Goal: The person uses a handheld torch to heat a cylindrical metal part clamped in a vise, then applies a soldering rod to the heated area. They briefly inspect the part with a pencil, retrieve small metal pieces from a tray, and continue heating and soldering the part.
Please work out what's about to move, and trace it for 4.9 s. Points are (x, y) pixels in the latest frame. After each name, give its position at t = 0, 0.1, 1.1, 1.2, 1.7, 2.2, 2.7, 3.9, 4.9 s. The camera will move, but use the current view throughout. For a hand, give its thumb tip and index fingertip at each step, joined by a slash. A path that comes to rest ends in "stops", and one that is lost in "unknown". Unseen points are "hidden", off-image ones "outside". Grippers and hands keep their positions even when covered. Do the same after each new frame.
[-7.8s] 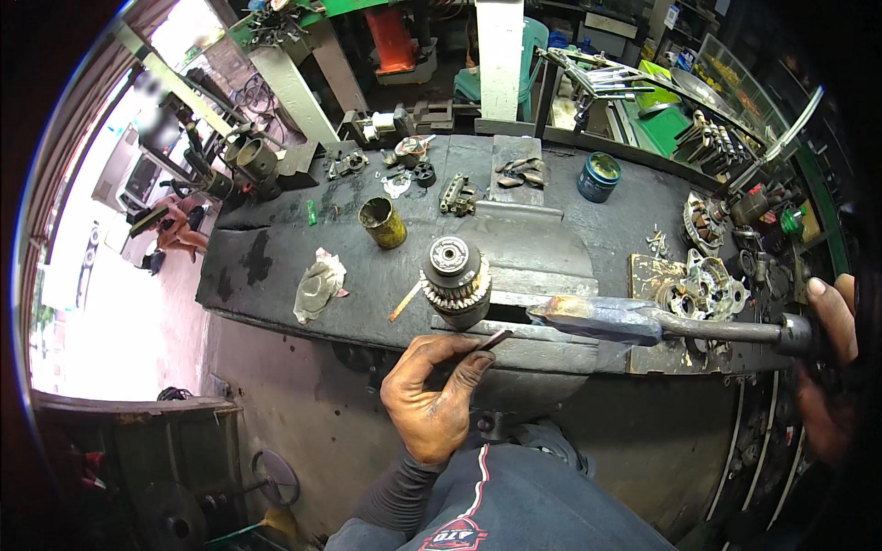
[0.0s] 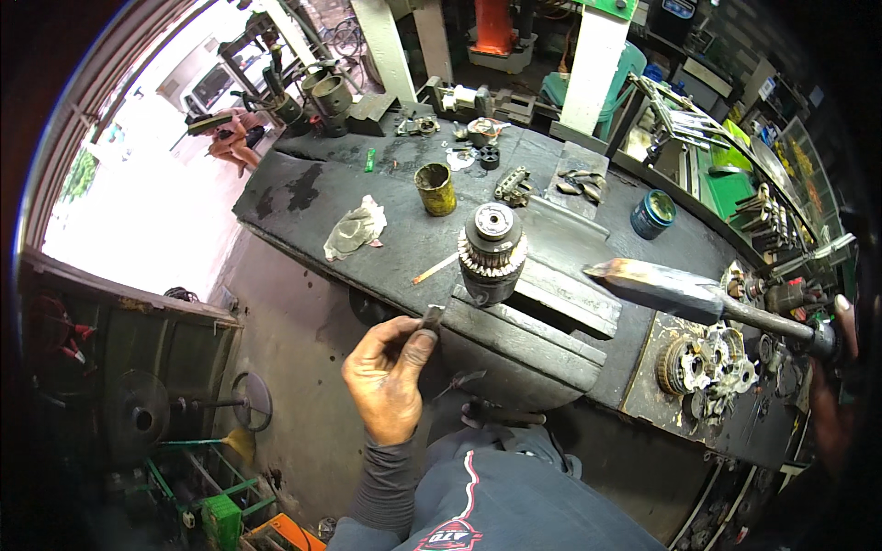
large soldering iron: hidden (741, 306) (370, 234) (377, 200) (446, 181) (314, 148) (304, 92) stops
short solder bar: (431, 318) (408, 318) (356, 234) stops
steel vise handle: hidden hidden hidden hidden hidden hidden hidden (509, 427) (410, 360)
left hand: (429, 333)/(413, 320) (408, 333)/(394, 321) (361, 239)/(361, 234) (361, 238)/(361, 233) (316, 143)/(315, 136) (321, 76)/(321, 80) (318, 79)/(314, 72) (332, 201)/(337, 191) (498, 309)/(508, 247)

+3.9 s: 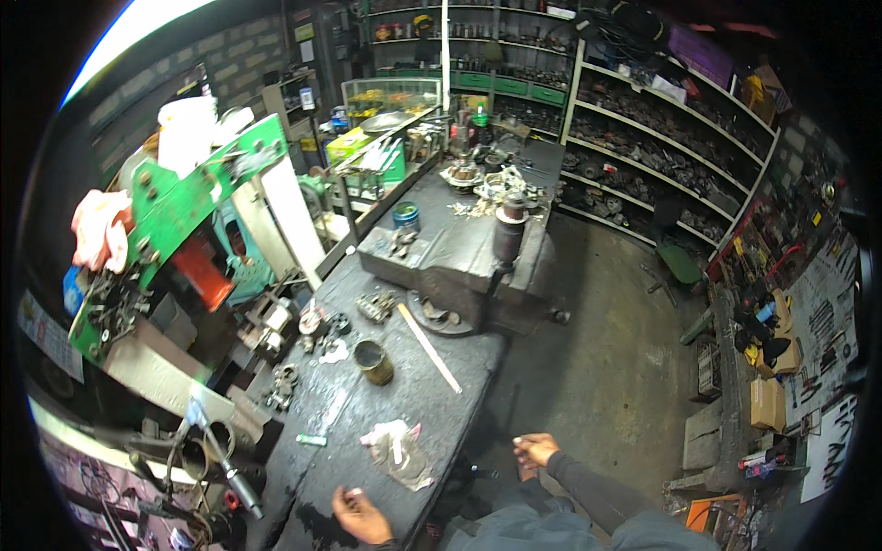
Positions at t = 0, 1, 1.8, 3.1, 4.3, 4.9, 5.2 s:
steel vise handle: (558, 317) (521, 399) (549, 370) (551, 331) (559, 316) stops
left hand: (353, 490)/(340, 485) (514, 261)/(480, 251) (514, 282)/(483, 252) (506, 293)/(464, 256) (526, 549)/outside (459, 540)/(452, 543) outside
right hand: (515, 438)/(514, 440) (549, 417)/(524, 405) (552, 379)/(547, 366) (548, 339)/(538, 323) (572, 382)/(571, 376) (442, 365)/(441, 353) (433, 351)/(432, 341)

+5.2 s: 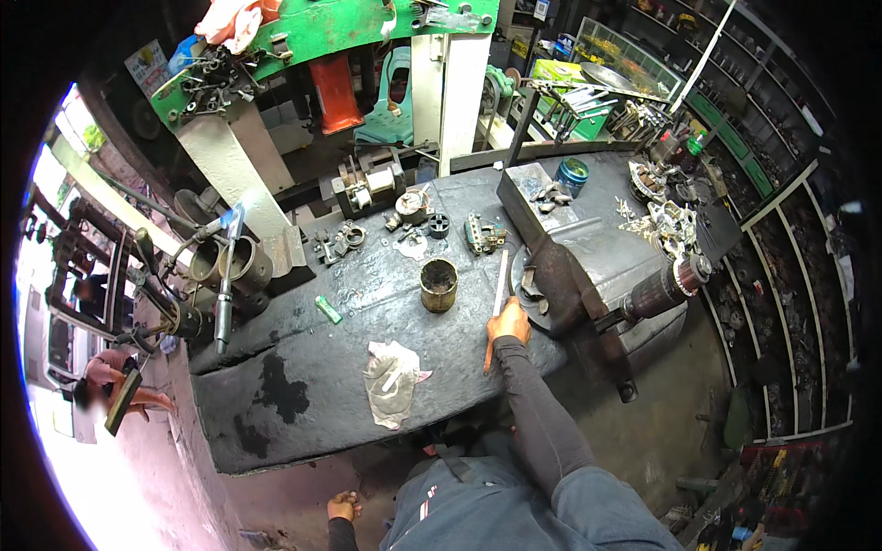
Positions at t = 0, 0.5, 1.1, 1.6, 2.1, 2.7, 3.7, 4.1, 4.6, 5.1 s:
orange hacksaw blade: (498, 306) (495, 298) (560, 361) (698, 357) (709, 330) (732, 342) (722, 372) (711, 348) (725, 348) (715, 354)
left hand: (354, 494)/(351, 490) (347, 479)/(345, 477) (366, 475)/(363, 473) (397, 469)/(393, 467) (417, 469)/(411, 468) (414, 462)/(410, 460) (394, 454)/(379, 457) (399, 459)/(394, 460) stops
right hand: (500, 316)/(508, 306) (494, 306)/(506, 303) (573, 391)/(581, 377) (684, 377)/(692, 355) (707, 356)/(711, 327) (731, 373)/(736, 333) (718, 394)/(725, 369) (714, 356)/(708, 350) (729, 353)/(723, 346) (720, 362)/(715, 354)

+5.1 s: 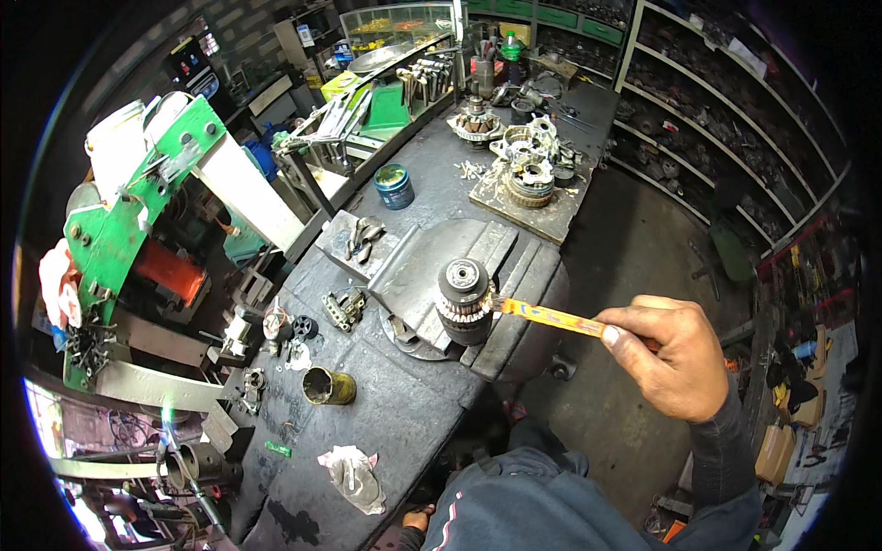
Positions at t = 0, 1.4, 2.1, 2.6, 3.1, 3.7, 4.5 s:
short solder bar: (353, 475) (353, 475) (353, 475) (353, 475) (353, 475) (348, 470) (347, 501)
orange hacksaw blade: (599, 329) (597, 339) (541, 409) (400, 365) (414, 378) stops
left hand: (432, 508)/(433, 508) (432, 518)/(434, 516) (422, 525)/(426, 523) outside/(457, 548) (478, 542)/(483, 540) (365, 474)/(348, 477) (358, 502)/(351, 501)
right hand: (613, 334)/(604, 323) (590, 354)/(581, 321) (551, 419)/(538, 396) (412, 391)/(397, 363) (462, 467)/(445, 459) (495, 440)/(475, 430) (389, 493)/(383, 483)

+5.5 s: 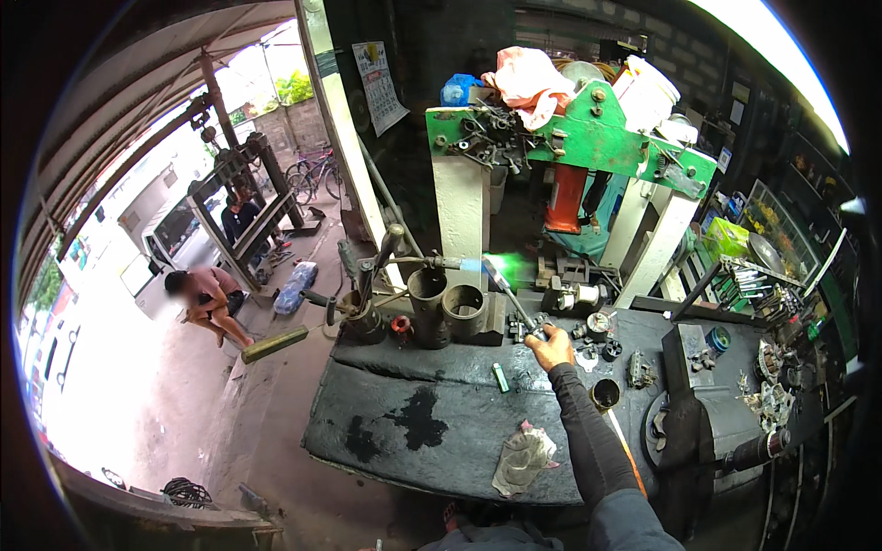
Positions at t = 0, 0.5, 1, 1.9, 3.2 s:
large soldering iron: (517, 303) (509, 310) (506, 302) (623, 397) (461, 305)
left hand: outside/(375, 547) outside outside (366, 529)/(368, 528) (361, 550)/(364, 550)
right hand: (526, 340)/(535, 337) (508, 345)/(516, 347) (502, 335)/(510, 342) (637, 407)/(650, 394) (438, 330)/(451, 333)

